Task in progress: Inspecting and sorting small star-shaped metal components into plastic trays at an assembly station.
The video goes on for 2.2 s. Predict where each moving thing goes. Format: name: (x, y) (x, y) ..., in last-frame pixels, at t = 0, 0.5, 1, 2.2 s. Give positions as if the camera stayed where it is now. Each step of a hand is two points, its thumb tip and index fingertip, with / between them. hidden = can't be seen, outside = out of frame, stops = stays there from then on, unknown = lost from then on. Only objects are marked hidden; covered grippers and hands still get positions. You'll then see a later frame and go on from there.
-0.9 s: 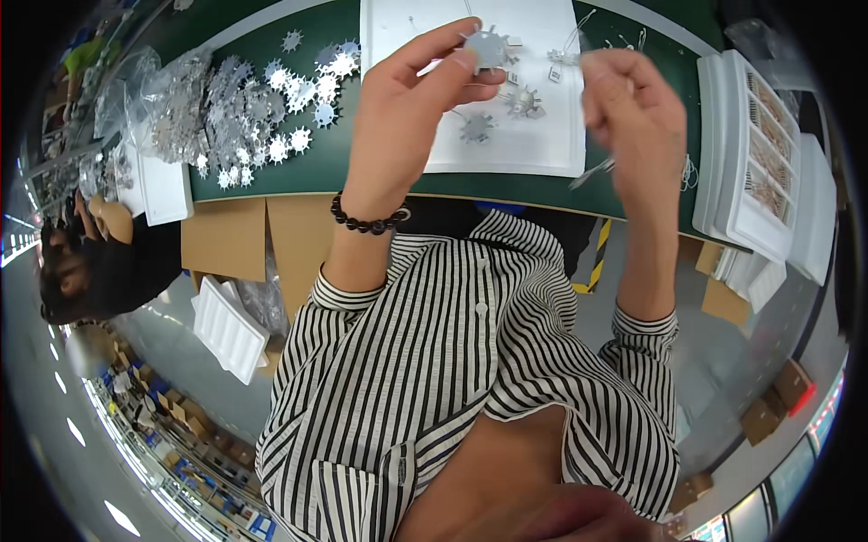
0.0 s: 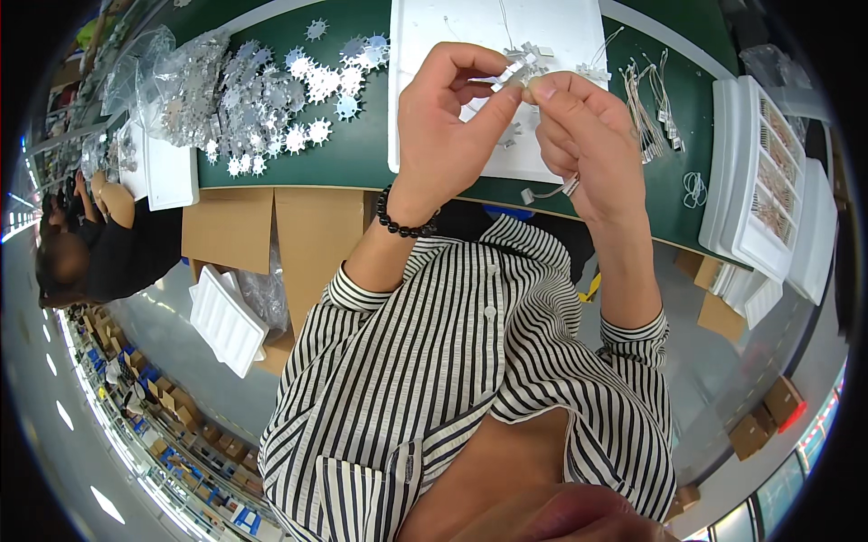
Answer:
left hand: (514, 94)/(497, 66) (516, 96)/(502, 67) (505, 62)/(504, 23) (488, 32)/(484, 40)
right hand: (543, 88)/(527, 95) (543, 89)/(519, 94) (551, 69)/(523, 78) (497, 73)/(502, 61)

